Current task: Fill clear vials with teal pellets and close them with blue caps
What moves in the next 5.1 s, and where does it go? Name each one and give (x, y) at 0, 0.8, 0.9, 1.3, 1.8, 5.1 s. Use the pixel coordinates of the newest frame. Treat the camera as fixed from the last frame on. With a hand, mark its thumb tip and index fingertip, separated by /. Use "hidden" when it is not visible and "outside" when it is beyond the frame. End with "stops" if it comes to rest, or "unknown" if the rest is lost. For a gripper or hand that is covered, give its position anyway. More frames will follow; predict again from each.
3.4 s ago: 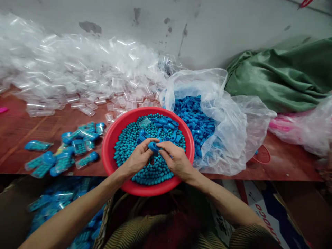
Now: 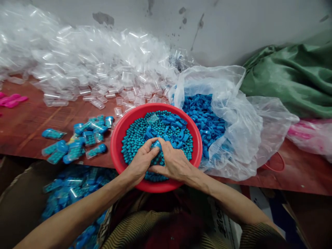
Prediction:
bunch of filled blue-capped vials: (79, 140) (79, 140) (79, 140) (57, 144) (51, 146) hidden
right hand: (151, 167)/(155, 140) (155, 156)/(153, 139) (153, 153)/(150, 139) (147, 140)/(146, 135) (149, 142)/(147, 138) (154, 80)/(156, 84)

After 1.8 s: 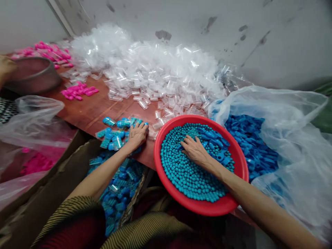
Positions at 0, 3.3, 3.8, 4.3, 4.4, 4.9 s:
bunch of empty clear vials: hidden (182, 99) (179, 99) (191, 92) (193, 94) (197, 131)
right hand: (183, 150)/(181, 145) (196, 91)/(197, 94) (185, 91)/(185, 97) (196, 88)/(191, 88) (197, 90)/(193, 88) (198, 122)/(192, 120)

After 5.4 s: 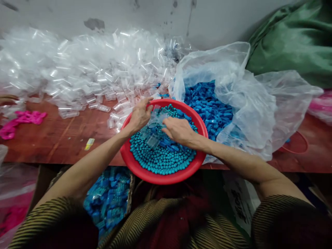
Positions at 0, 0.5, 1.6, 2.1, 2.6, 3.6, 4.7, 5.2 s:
clear vial with teal pellets: hidden hidden (159, 150) (166, 144) (157, 149) (157, 150) (159, 149) (159, 148)
left hand: (151, 108)/(153, 101) (156, 146)/(156, 140) (159, 153)/(160, 152) (174, 145)/(172, 144) (164, 144)/(159, 144) (158, 146)/(157, 143) (164, 145)/(162, 133) (167, 142)/(165, 135)
right hand: (163, 130)/(163, 125) (166, 134)/(162, 129) (171, 149)/(167, 145) (182, 136)/(178, 135) (183, 141)/(183, 143) (163, 142)/(165, 139) (166, 141)/(161, 140) (171, 144)/(164, 141)

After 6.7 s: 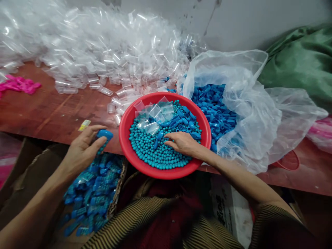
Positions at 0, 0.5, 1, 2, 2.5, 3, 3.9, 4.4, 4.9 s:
clear vial with teal pellets: (101, 144) (92, 137) stops
blue cap: (105, 134) (97, 130) stops
clear vial with teal pellets: (151, 128) (151, 128) (157, 125) (164, 137) (170, 142) (169, 140) (166, 136) (168, 140) (166, 141)
blue cap: hidden hidden hidden hidden hidden (180, 132) (176, 129) (174, 132) (171, 132)
left hand: (109, 135)/(109, 128) (138, 130)/(139, 125) (157, 131)/(157, 126) (165, 142)/(168, 138) (171, 146)/(173, 138) (178, 142)/(177, 139) (174, 136)/(171, 133) (175, 134)/(170, 132) (175, 134)/(173, 128)
right hand: (166, 143)/(165, 139) (160, 140)/(158, 142) (172, 154)/(166, 150) (177, 143)/(175, 141) (182, 135)/(182, 134) (181, 133)/(179, 132) (180, 134)/(175, 126) (180, 132)/(177, 134) (176, 134)/(175, 140)

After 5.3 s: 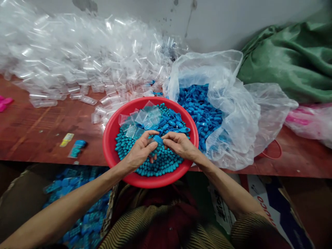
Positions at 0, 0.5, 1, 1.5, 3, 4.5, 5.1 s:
clear vial with teal pellets: (154, 149) (152, 151) (155, 151) (157, 155) (97, 140) stops
clear vial with teal pellets: hidden hidden hidden hidden (145, 123) (155, 137) (155, 144)
blue cap: hidden hidden hidden hidden hidden (167, 127) (159, 136)
left hand: (162, 144)/(159, 135) (159, 143)/(157, 138) (161, 144)/(161, 131) (165, 145)/(161, 142) (146, 135)/(145, 130) (164, 137)/(159, 134) (163, 139)/(158, 136)
right hand: (164, 141)/(162, 145) (167, 141)/(161, 135) (151, 166)/(154, 127) (152, 162)/(151, 130) (161, 135)/(160, 136) (169, 133)/(164, 124) (164, 138)/(158, 135)

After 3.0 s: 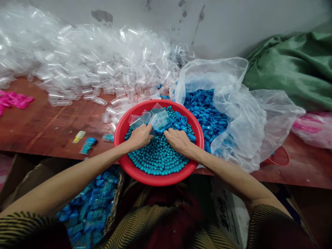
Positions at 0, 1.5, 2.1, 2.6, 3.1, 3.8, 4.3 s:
clear vial with teal pellets: (152, 124) (163, 137) (163, 144) (163, 147) stops
blue cap: hidden (173, 129) (166, 136) (167, 138) stops
left hand: (153, 136)/(152, 131) (171, 137)/(166, 135) (170, 139)/(165, 137) (172, 142)/(168, 132) (168, 142)/(166, 134) (170, 142)/(168, 131) (171, 142)/(168, 131)
right hand: (168, 136)/(166, 137) (176, 134)/(170, 125) (171, 138)/(165, 135) (173, 140)/(166, 137) (174, 144)/(166, 138) (156, 158)/(164, 130) (159, 155)/(163, 130)

